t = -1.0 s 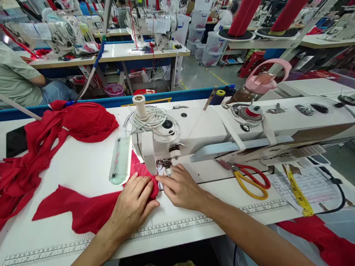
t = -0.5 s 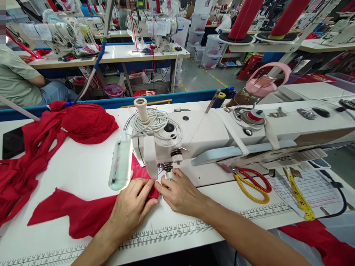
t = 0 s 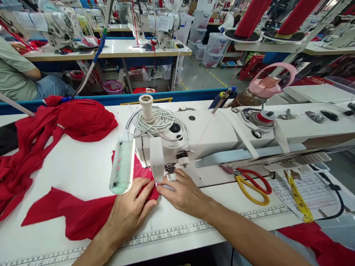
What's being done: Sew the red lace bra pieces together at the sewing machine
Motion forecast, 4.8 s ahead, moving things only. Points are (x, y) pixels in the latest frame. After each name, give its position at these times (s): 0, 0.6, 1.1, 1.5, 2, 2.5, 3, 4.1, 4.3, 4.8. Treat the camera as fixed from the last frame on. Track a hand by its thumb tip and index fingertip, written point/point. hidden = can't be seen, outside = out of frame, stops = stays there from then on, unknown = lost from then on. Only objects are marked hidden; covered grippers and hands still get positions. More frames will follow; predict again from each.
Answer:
left hand: (155, 198)/(154, 182) (154, 199)/(155, 184) (154, 197)/(154, 185) (154, 196)/(155, 185) (156, 196)/(155, 185) (156, 196)/(156, 186) (157, 197)/(155, 185) (154, 189)/(153, 184) (143, 187)/(152, 182) (140, 189)/(154, 182)
right hand: (163, 186)/(158, 188) (163, 187)/(158, 188) (164, 185)/(159, 188) (165, 184)/(160, 188) (166, 184)/(162, 185) (164, 190)/(159, 189) (164, 181)/(164, 185) (170, 180)/(160, 183) (168, 181)/(160, 182) (167, 181)/(161, 183)

